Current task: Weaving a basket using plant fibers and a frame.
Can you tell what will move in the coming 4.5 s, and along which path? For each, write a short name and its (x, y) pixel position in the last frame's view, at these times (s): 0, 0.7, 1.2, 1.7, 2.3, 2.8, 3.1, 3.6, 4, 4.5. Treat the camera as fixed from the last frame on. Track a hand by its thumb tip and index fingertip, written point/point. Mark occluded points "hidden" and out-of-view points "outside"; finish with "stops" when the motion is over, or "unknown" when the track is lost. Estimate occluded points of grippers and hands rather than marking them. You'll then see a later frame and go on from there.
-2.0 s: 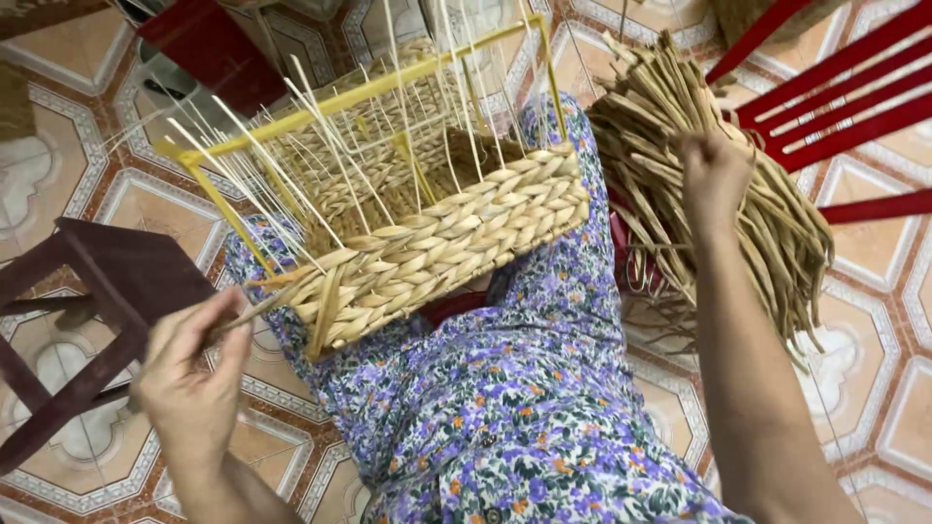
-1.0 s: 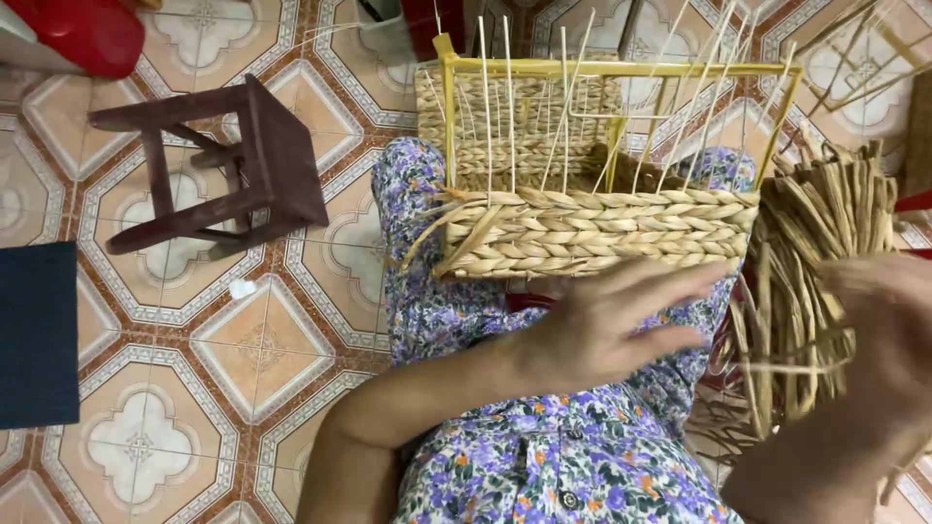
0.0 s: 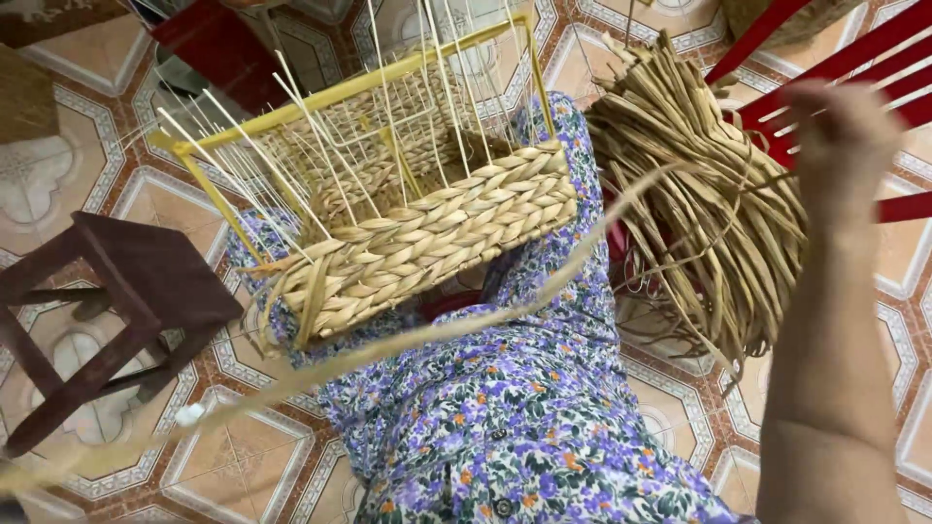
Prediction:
woven basket with yellow frame: (390, 196) (390, 196) (402, 184) (407, 187) (401, 185) (398, 183) (412, 178) (406, 175) (399, 176) (395, 172)
long dried plant fiber strand: (415, 338) (2, 508) (284, 296) (232, 340) (258, 361) (171, 207) (183, 210) (178, 231) (81, 306) (167, 309)
right hand: (796, 108)/(788, 104) (444, 187)/(419, 171) (344, 246)/(348, 237) (323, 267)/(327, 258) (295, 245)/(295, 231) (296, 248)/(292, 225) (292, 245)/(290, 232) (316, 236)/(295, 228) (326, 233)/(304, 222) (287, 255)/(270, 240)

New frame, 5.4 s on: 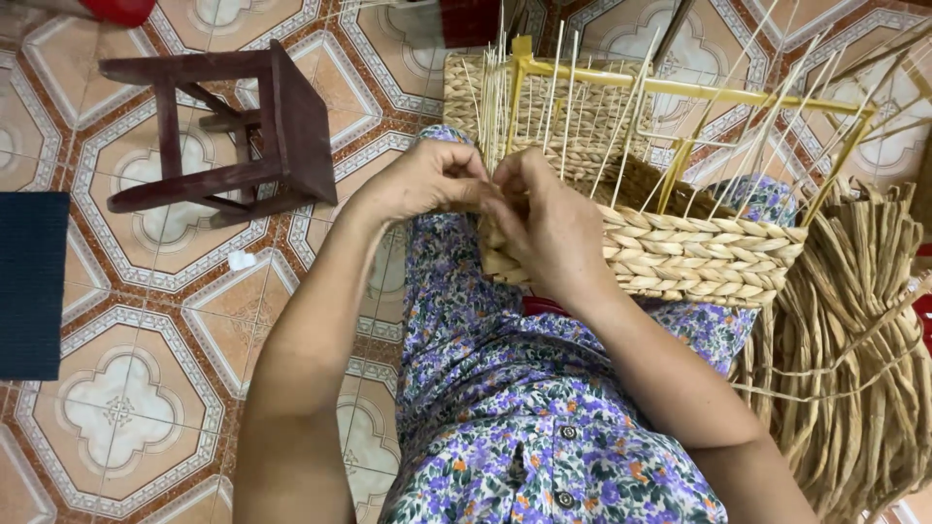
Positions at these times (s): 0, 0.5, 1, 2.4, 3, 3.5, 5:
woven basket with yellow frame: (658, 189) (659, 133) (563, 146) (552, 171) (552, 182) (546, 166) (536, 162)
long dried plant fiber strand: (488, 186) (591, 139) (511, 211) (510, 254) (518, 246) (530, 231) (488, 211)
left hand: (491, 192)/(483, 190) (408, 97)/(413, 88) (381, 134)/(387, 131) (555, 335)/(562, 322) (560, 320)/(557, 314) (582, 315)/(586, 302) (656, 197)/(643, 191)
right hand: (488, 201)/(508, 180) (827, 131)/(844, 128) (745, 166)/(753, 157) (730, 219)/(729, 202) (717, 218)/(717, 202) (727, 205)/(722, 187) (697, 198)/(690, 187)

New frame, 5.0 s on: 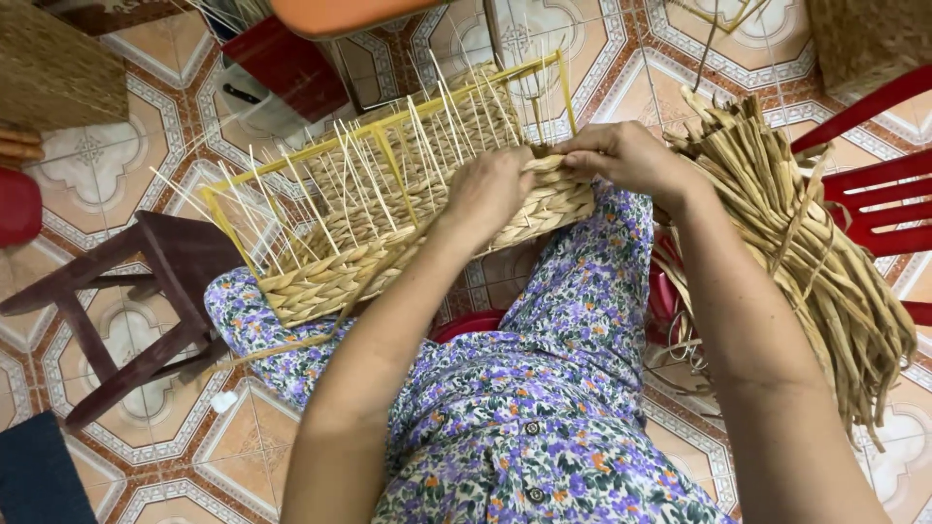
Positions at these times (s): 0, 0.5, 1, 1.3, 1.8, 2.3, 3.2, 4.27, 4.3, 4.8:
long dried plant fiber strand: (386, 262) (396, 216) (431, 237) (436, 231) (429, 255) (426, 155) (387, 238) (413, 242) (414, 247) (397, 261)
left hand: (532, 175)/(521, 174) (558, 178)/(555, 178) (539, 141)/(554, 132) (528, 172)/(522, 152) (513, 189)/(535, 156) (519, 155)/(508, 166) (487, 168)/(476, 162) (530, 176)/(528, 175) (534, 174)/(528, 173) (494, 180)/(490, 168)
right hand: (567, 160)/(559, 152) (566, 155)/(564, 153) (561, 146)/(557, 151) (562, 159)/(555, 153) (576, 134)/(572, 126) (539, 163)/(536, 156) (537, 155)/(540, 153) (537, 154)/(537, 149) (537, 153)/(536, 149) (523, 181)/(516, 167)

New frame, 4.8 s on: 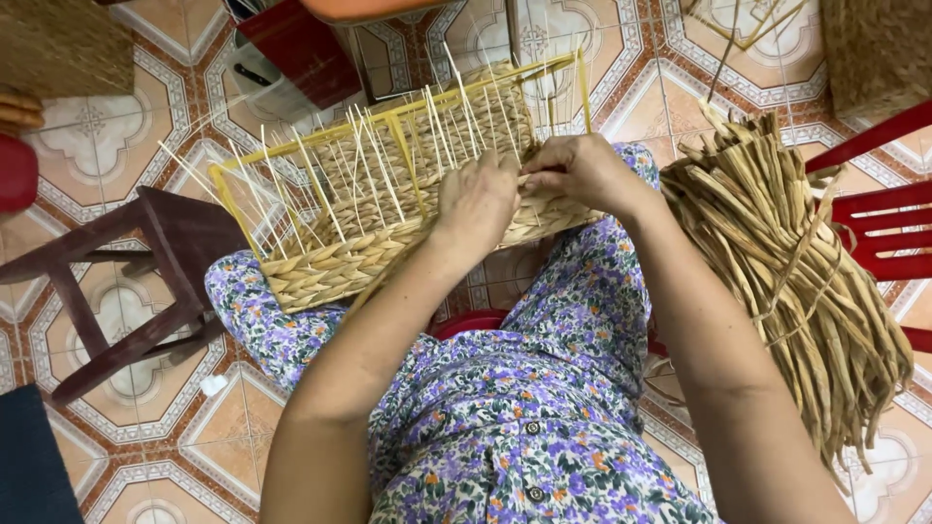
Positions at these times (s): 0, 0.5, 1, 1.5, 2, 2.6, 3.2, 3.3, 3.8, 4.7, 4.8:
long dried plant fiber strand: (400, 259) (425, 243) (478, 198) (406, 248) (368, 282) (322, 300) (321, 321) (320, 326) (314, 323) (386, 267) (400, 249)
left hand: (501, 182)/(498, 170) (496, 167)/(501, 187) (537, 158)/(527, 165) (491, 166)/(458, 112) (482, 207)/(465, 176) (481, 177)/(465, 165) (523, 169)/(529, 169) (503, 177)/(501, 157) (476, 194)/(478, 181) (487, 188)/(479, 187) (489, 170)/(490, 159)
right hand: (531, 184)/(525, 170) (528, 177)/(527, 174) (537, 159)/(537, 156) (527, 170)/(531, 176) (529, 162)/(531, 158) (508, 178)/(509, 171) (517, 169)/(512, 162) (513, 177)/(507, 171) (515, 154)/(514, 145) (501, 162)/(502, 157) (503, 163)/(503, 159)

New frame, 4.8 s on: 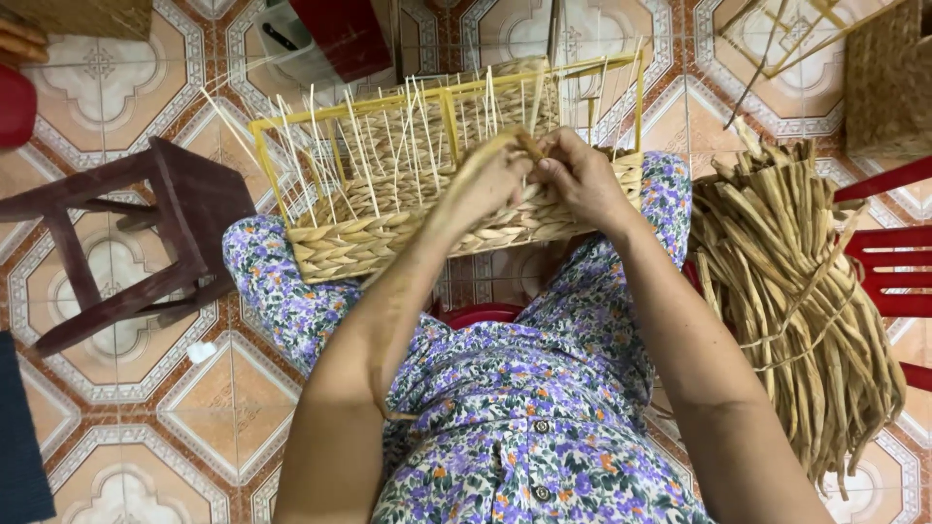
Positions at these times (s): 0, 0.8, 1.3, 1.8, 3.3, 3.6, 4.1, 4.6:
long dried plant fiber strand: (425, 233) (333, 290) (310, 275) (300, 269) (361, 134) (392, 144) (343, 203) (328, 210)
left hand: (525, 164)/(527, 154) (463, 195)/(457, 190) (460, 204)/(478, 191) (502, 176)/(502, 152) (476, 167)/(480, 169) (486, 146)/(500, 145) (459, 217)/(463, 187) (442, 195)/(430, 177)
right hand: (541, 159)/(541, 155) (528, 169)/(521, 169) (523, 165)/(520, 158) (522, 167)/(522, 164) (500, 172)/(498, 171) (501, 164)/(497, 164) (490, 174)/(488, 174) (468, 185)/(468, 186)

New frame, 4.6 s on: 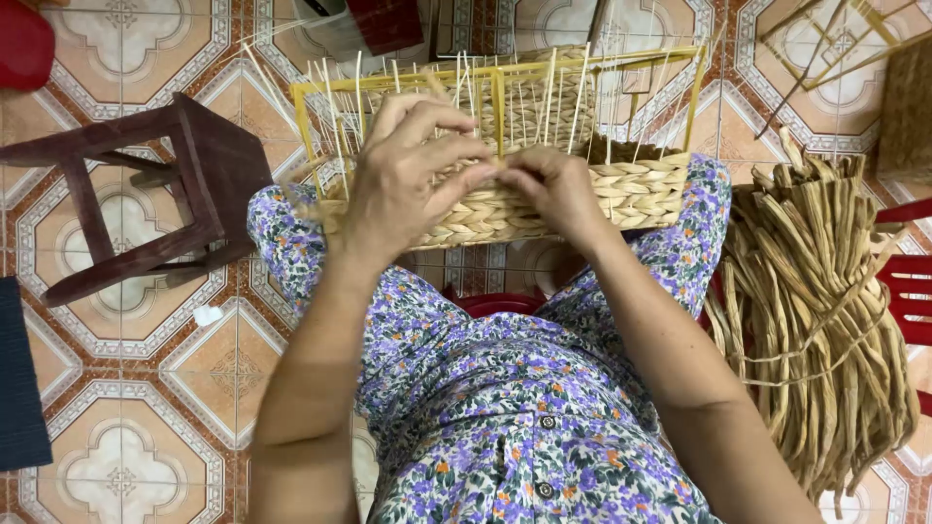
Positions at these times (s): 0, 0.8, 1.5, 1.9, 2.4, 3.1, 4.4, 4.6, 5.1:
woven basket with yellow frame: (501, 151) (502, 146) (507, 145) (510, 145) (511, 148) (513, 143) (515, 149) (523, 144) (532, 142)
long dried plant fiber strand: (364, 182) (451, 119) (396, 161) (480, 95) (399, 156) (357, 195) (379, 197) (388, 189) (396, 195)
left hand: (485, 178)/(475, 159) (465, 147)/(468, 135) (388, 185)/(379, 172) (476, 151)/(480, 161) (487, 181)/(474, 145) (364, 231)/(319, 172) (449, 193)/(441, 170) (428, 189)/(415, 187) (380, 223)/(372, 214)
right hand: (507, 172)/(506, 172) (507, 161)/(501, 161) (487, 182)/(484, 166) (497, 158)/(495, 156) (497, 181)/(498, 185) (492, 152)/(481, 150) (470, 169)/(465, 172) (475, 167)/(474, 165) (730, 166)/(729, 155)

